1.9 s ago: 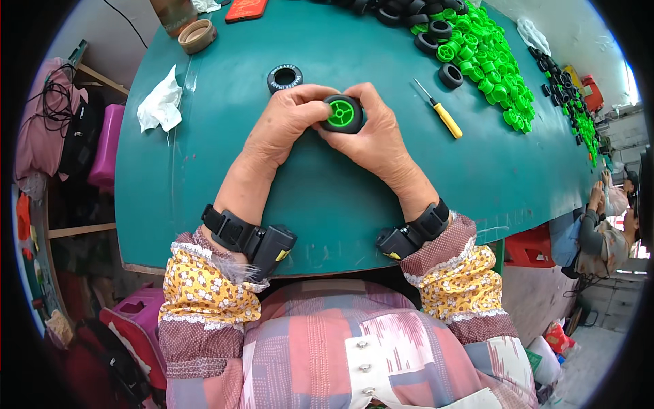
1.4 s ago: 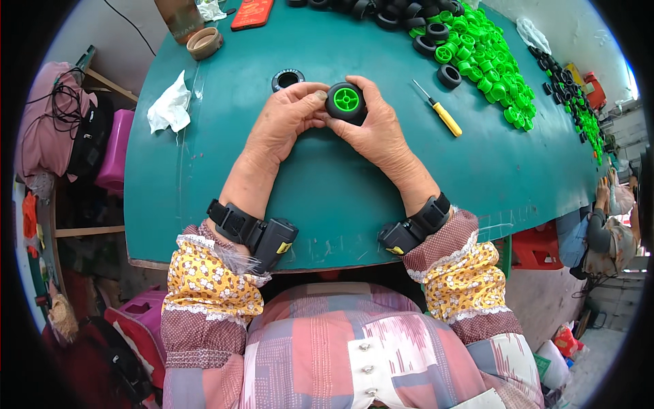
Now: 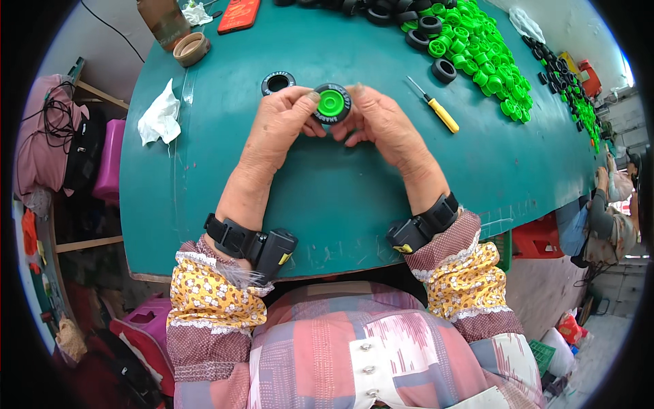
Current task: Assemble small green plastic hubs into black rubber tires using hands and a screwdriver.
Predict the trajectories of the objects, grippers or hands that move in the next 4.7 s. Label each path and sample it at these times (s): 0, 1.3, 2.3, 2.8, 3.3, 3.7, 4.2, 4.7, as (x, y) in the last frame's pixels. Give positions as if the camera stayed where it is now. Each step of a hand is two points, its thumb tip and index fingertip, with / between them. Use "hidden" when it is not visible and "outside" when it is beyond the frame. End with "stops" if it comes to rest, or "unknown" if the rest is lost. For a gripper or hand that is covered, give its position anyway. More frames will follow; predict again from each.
black toy wheel with green hub: (331, 103) (335, 124) (339, 122) (342, 122) (351, 129) (489, 223) hidden hidden
left hand: (317, 94)/(324, 98) (325, 120)/(322, 114) (335, 138)/(330, 106) (336, 136)/(332, 109) (326, 108)/(322, 98) (304, 94)/(303, 96) (294, 90)/(294, 93) (286, 101)/(272, 80)
right hand: (352, 88)/(337, 103) (336, 148)/(334, 106) (359, 125)/(356, 105) (355, 142)/(349, 106) (350, 152)/(351, 110) (479, 234)/(498, 214) (525, 212)/(535, 200) (416, 136)/(418, 131)

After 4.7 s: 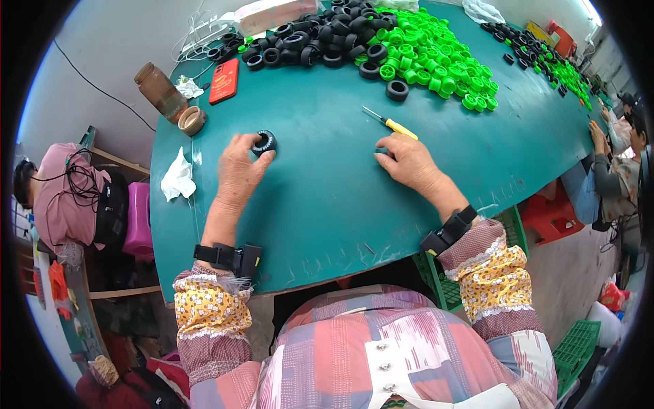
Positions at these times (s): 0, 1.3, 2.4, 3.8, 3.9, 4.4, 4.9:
black rubber tire with white lettering: (263, 143) (272, 132) (291, 133) (294, 123) (278, 125) hidden hidden
green plastic hub: hidden hidden (338, 82) (299, 128) (283, 130) (261, 129) (264, 128)
left hand: (270, 153)/(256, 139) (280, 137)/(268, 128) (284, 126)/(293, 122) (280, 119)/(292, 115) (266, 125)/(278, 119) (249, 127)/(265, 124) (258, 135)/(268, 129)
right hand: (381, 155)/(383, 150) (387, 80)/(396, 68) (362, 89)/(362, 78) (291, 134)/(302, 125) (277, 137)/(289, 127) (261, 137)/(275, 130) (269, 142)/(279, 127)

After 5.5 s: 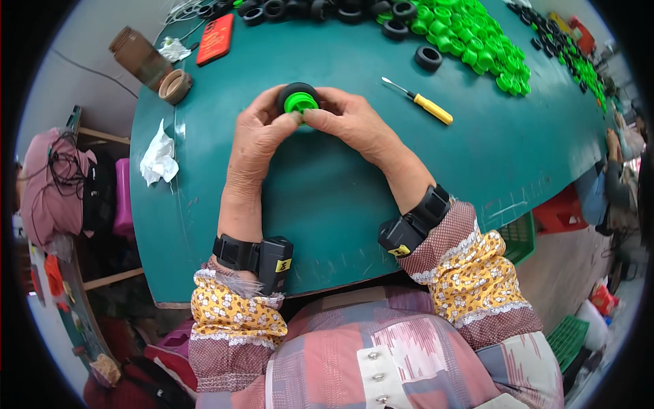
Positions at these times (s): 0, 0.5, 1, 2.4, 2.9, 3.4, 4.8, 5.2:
black rubber tire with white lettering: (298, 97) (310, 97) (312, 101) (327, 100) (312, 108) (307, 105) (309, 116) (335, 94)
green plastic hub: (300, 104) (317, 103) (321, 106) (331, 97) (315, 106) (312, 103) (301, 101) (317, 78)
left hand: (297, 114)/(296, 87) (315, 117)/(304, 89) (317, 114)/(309, 98) (302, 93)/(291, 79) (312, 105)/(310, 96) (308, 93)/(308, 97) (312, 75)/(289, 91) (345, 60)/(322, 61)
right hand: (304, 113)/(301, 96) (318, 109)/(314, 90) (321, 102)/(315, 89) (334, 87)/(323, 80) (319, 96)/(313, 97) (321, 86)/(309, 90) (338, 82)/(294, 104) (361, 51)/(323, 73)

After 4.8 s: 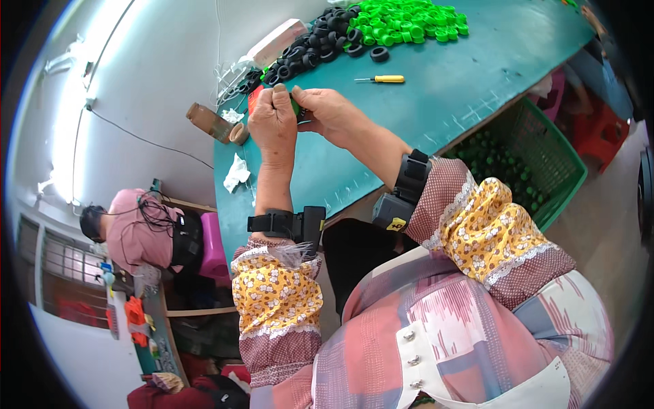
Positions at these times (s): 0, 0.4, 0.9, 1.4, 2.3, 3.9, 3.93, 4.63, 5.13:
black rubber tire with white lettering: (292, 105) (301, 92) (315, 110) (301, 115) (312, 117) (316, 112) (316, 112) (324, 112) (311, 113)
green plastic hub: (294, 105) (301, 92) (316, 110) (305, 114) (312, 117) (316, 112) (316, 112) (326, 112) (310, 113)
left hand: (281, 85)/(282, 100) (290, 74)/(289, 81) (301, 96)/(306, 98) (296, 105)/(301, 111) (297, 104)/(305, 119) (317, 106)/(319, 109) (318, 108)/(320, 110) (331, 113)/(331, 110) (311, 108)/(319, 107)
right hand: (295, 85)/(285, 103) (303, 69)/(293, 86) (317, 89)/(312, 105) (306, 100)/(305, 118) (311, 102)/(307, 117) (314, 93)/(314, 105) (313, 93)/(313, 104) (322, 92)/(320, 104) (312, 98)/(309, 105)

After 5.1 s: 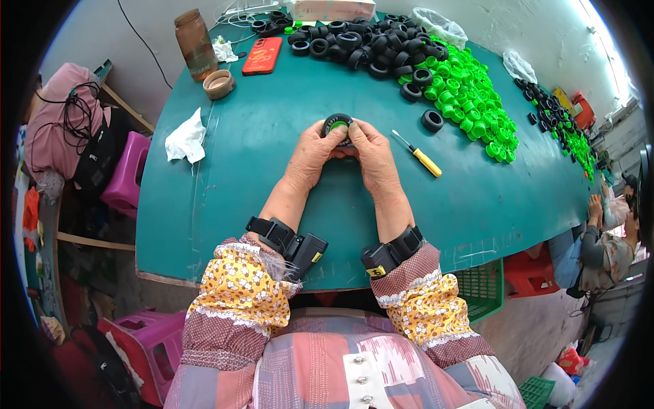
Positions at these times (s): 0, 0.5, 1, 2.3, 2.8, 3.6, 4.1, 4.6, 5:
black rubber tire with white lettering: (338, 130) (340, 133) (352, 137) (356, 135) (355, 162) (363, 182) (378, 197) (354, 210) (357, 211)
green plastic hub: (338, 129) (344, 135) (355, 140) (358, 136) (353, 162) (364, 183) (380, 197) (354, 210) (358, 209)
left hand: (344, 126)/(348, 127) (345, 120)/(332, 119) (352, 127)/(341, 128) (355, 142)/(355, 130) (343, 142)/(352, 154) (367, 177)/(360, 193) (371, 185)/(364, 207) (347, 206)/(346, 219) (341, 207)/(345, 224)
right hand: (355, 121)/(342, 119) (353, 121)/(335, 129) (366, 122)/(350, 125) (372, 119)/(358, 128) (340, 189)/(355, 141) (380, 173)/(360, 176) (395, 181)/(375, 198) (343, 236)/(349, 190) (346, 230)/(355, 192)

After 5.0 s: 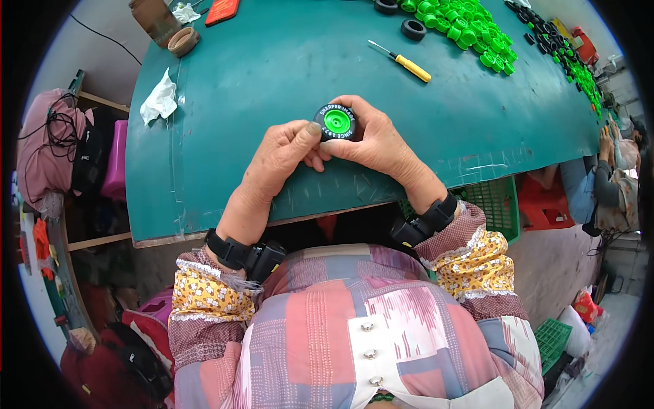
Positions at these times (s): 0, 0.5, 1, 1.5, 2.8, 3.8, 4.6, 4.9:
black rubber tire with white lettering: (336, 124) (335, 125) (325, 73) (300, 85) (278, 111) (257, 79) (276, 89) (276, 90)
green plastic hub: (337, 122) (335, 125) (329, 74) (296, 85) (284, 109) (264, 76) (280, 95) (280, 95)
yellow-handled screwdriver: (402, 60) (402, 60) (402, 60) (402, 60) (402, 60) (306, 86) (326, 107) (326, 109)
left hand: (314, 120)/(326, 142) (318, 136)/(328, 141) (330, 66)/(322, 89) (279, 62)/(297, 71) (257, 110)/(282, 97) (262, 76)/(272, 60) (289, 97)/(288, 71) (291, 96)/(288, 70)
right hand: (326, 147)/(333, 106) (326, 153)/(329, 108) (335, 74)/(327, 83) (292, 91)/(299, 70) (347, 80)/(358, 44) (312, 95)/(290, 84) (313, 95)/(297, 76) (316, 104)/(302, 80)

